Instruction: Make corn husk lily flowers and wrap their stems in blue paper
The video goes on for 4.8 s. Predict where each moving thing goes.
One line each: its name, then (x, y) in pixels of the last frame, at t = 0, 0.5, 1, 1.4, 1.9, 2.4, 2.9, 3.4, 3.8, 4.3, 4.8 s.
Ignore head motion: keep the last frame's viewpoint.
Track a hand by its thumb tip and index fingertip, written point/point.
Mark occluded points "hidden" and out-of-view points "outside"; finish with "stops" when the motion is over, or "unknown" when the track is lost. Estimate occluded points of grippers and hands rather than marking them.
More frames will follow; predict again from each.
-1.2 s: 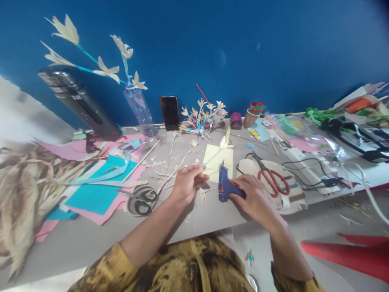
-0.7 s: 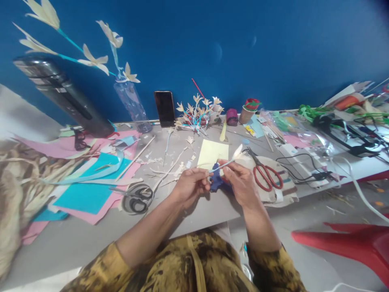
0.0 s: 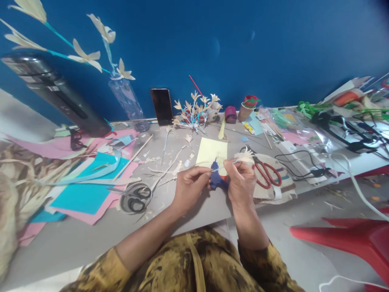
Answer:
corn husk lily with pale blue stem: (235, 161) (235, 162) (227, 160) (205, 143) (164, 131) (167, 137) (180, 142) (185, 145) (188, 149) (185, 144) (187, 147)
left hand: (210, 174)/(214, 174) (210, 176)/(215, 175) (205, 172)/(207, 174) (193, 162)/(191, 163) (160, 155)/(154, 158) (161, 158)/(157, 161) (172, 160)/(171, 163) (174, 163)/(174, 167) (176, 164)/(174, 172) (175, 166)/(173, 172) (171, 168)/(172, 170)
right hand: (225, 161)/(229, 172) (225, 160)/(229, 173) (234, 159)/(226, 168) (250, 169)/(246, 184) (209, 164)/(206, 169) (189, 165)/(190, 170) (180, 159)/(182, 163) (175, 162)/(178, 165) (176, 164)/(180, 168) (174, 163)/(176, 169) (179, 162)/(179, 170)

